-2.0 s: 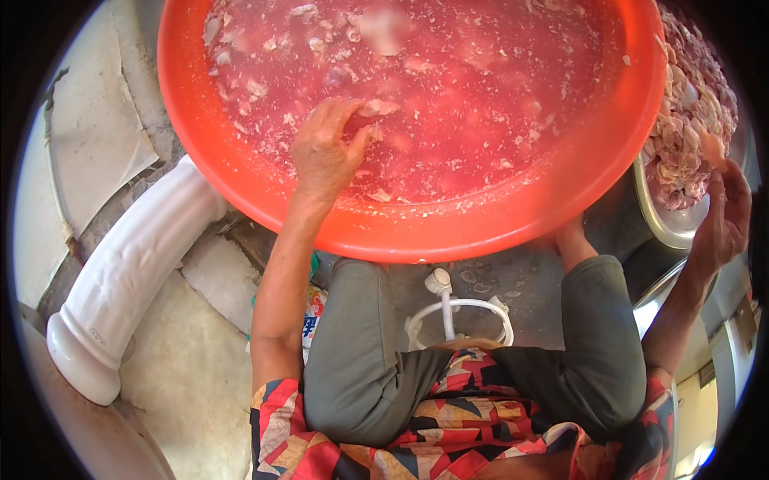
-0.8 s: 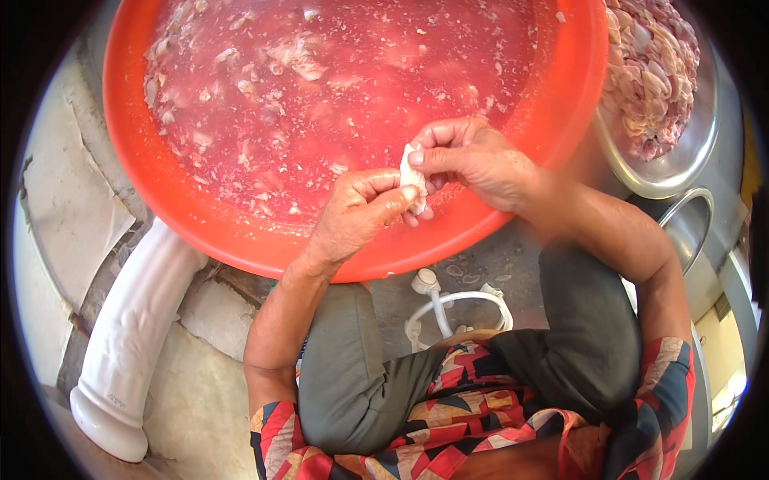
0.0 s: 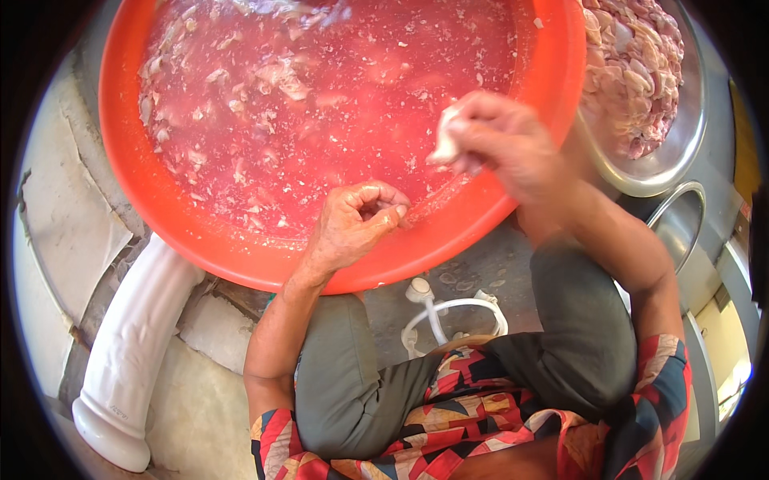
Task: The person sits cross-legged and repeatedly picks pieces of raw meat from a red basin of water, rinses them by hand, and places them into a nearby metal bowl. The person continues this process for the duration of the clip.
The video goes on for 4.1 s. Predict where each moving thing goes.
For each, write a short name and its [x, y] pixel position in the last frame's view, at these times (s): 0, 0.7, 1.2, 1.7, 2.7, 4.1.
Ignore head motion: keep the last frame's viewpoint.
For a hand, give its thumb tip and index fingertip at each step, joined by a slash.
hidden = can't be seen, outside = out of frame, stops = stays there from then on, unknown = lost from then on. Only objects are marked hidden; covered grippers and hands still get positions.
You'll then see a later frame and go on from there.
pink meat chunk with membrane: hidden hidden [396, 136] [406, 162] hidden hidden
meat chunk with white skin: hidden hidden hidden hidden [400, 112] [422, 167]
left hand: [397, 207]/[399, 205] [414, 94]/[426, 77] [387, 124]/[389, 119] [382, 156]/[387, 143] [374, 98]/[393, 96] [412, 173]/[414, 139]
right hand: [459, 123]/[451, 128] [618, 101]/[622, 71] [497, 146]/[490, 125] [420, 188]/[397, 142] [665, 98]/[674, 77] [426, 142]/[427, 142]

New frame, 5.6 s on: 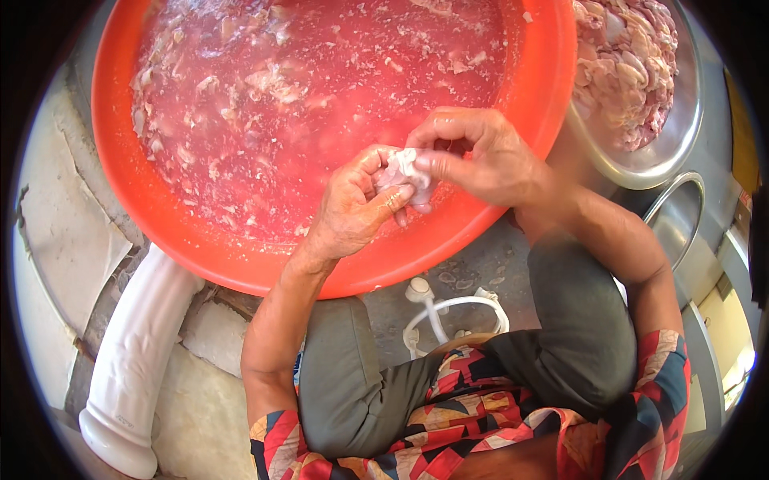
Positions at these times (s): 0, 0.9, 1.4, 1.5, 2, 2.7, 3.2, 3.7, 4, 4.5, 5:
meat chunk with white skin: [405, 175] [612, 64] hidden hidden hidden hidden hidden hidden hidden hidden hidden
round white-skinned meat chunk: hidden hidden [363, 164] [368, 168] [392, 184] [396, 176] [392, 179] [391, 180] [390, 182] [405, 187] [413, 173]
left hand: [411, 183]/[416, 167] [340, 150]/[330, 126] [354, 156]/[367, 133] [355, 165]/[368, 134] [387, 197]/[367, 131] [388, 194]/[378, 152] [386, 198]/[376, 153] [386, 196]/[373, 150] [385, 193]/[372, 146] [384, 204]/[373, 146] [376, 190]/[360, 148]
right hand: [424, 161]/[414, 153] [624, 75]/[627, 58] [475, 139]/[459, 119] [436, 162]/[420, 144] [400, 171]/[396, 164] [404, 158]/[400, 160] [408, 159]/[400, 160] [411, 159]/[399, 159] [413, 163]/[398, 162] [412, 162]/[400, 159] [432, 138]/[418, 145]

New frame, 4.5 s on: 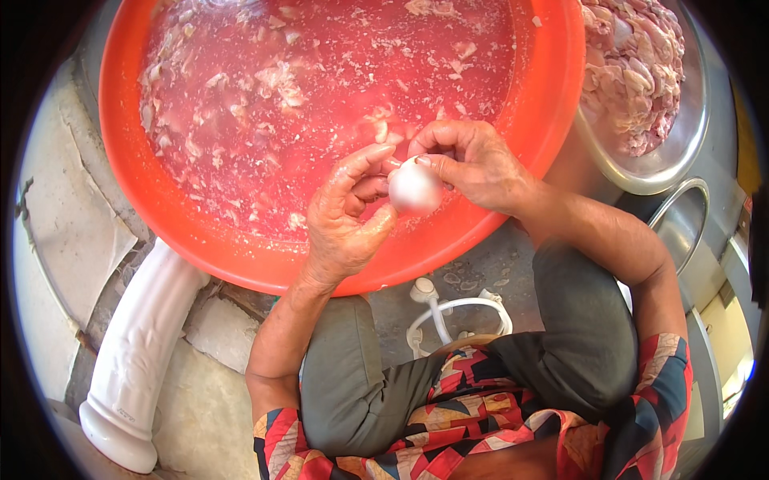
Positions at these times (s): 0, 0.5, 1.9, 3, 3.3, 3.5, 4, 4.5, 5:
round white-skinned meat chunk: [413, 187] [421, 174] hidden hidden hidden hidden hidden hidden hidden
stringy strip of fatty skin: hidden hidden [370, 142] [362, 128] [362, 128] [362, 128] [374, 182] [352, 215] [373, 194]
left hand: [391, 204]/[382, 146] [384, 190]/[369, 148] [376, 149]/[364, 148] [362, 131]/[353, 121] [377, 135]/[371, 115] [367, 128]/[367, 122] [347, 159]/[366, 148] [326, 184]/[350, 184] [379, 201]/[374, 184]
right hand: [420, 163]/[409, 159] [441, 139]/[427, 147] [463, 147]/[450, 140] [433, 160]/[427, 155] [434, 160]/[428, 155] [434, 160]/[427, 153] [405, 214]/[367, 139] [399, 201]/[364, 165] [407, 192]/[392, 169]

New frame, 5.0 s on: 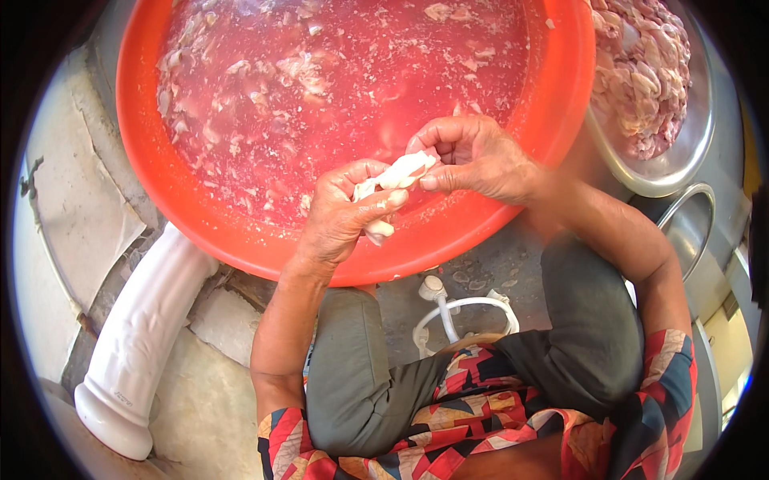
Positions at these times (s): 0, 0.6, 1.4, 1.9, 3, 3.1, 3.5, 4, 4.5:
stringy strip of fatty skin: [392, 182] [405, 168] [405, 171] [403, 178] [471, 185] [525, 169] [643, 126] [582, 0] hidden
left hand: [397, 189]/[392, 173] [386, 177]/[393, 166] [377, 176]/[379, 154] [389, 189]/[368, 174] [458, 254]/[492, 226] [448, 240]/[475, 207] [387, 202]/[394, 170] [374, 203]/[377, 173] [358, 205]/[356, 174]
right hand: [425, 181]/[410, 158] [446, 147]/[429, 135] [441, 163]/[431, 149] [433, 189]/[424, 178] [461, 143]/[447, 162] [530, 127]/[508, 135] [645, 132]/[643, 128] [600, 27]/[599, 20] [617, 24]/[612, 8]

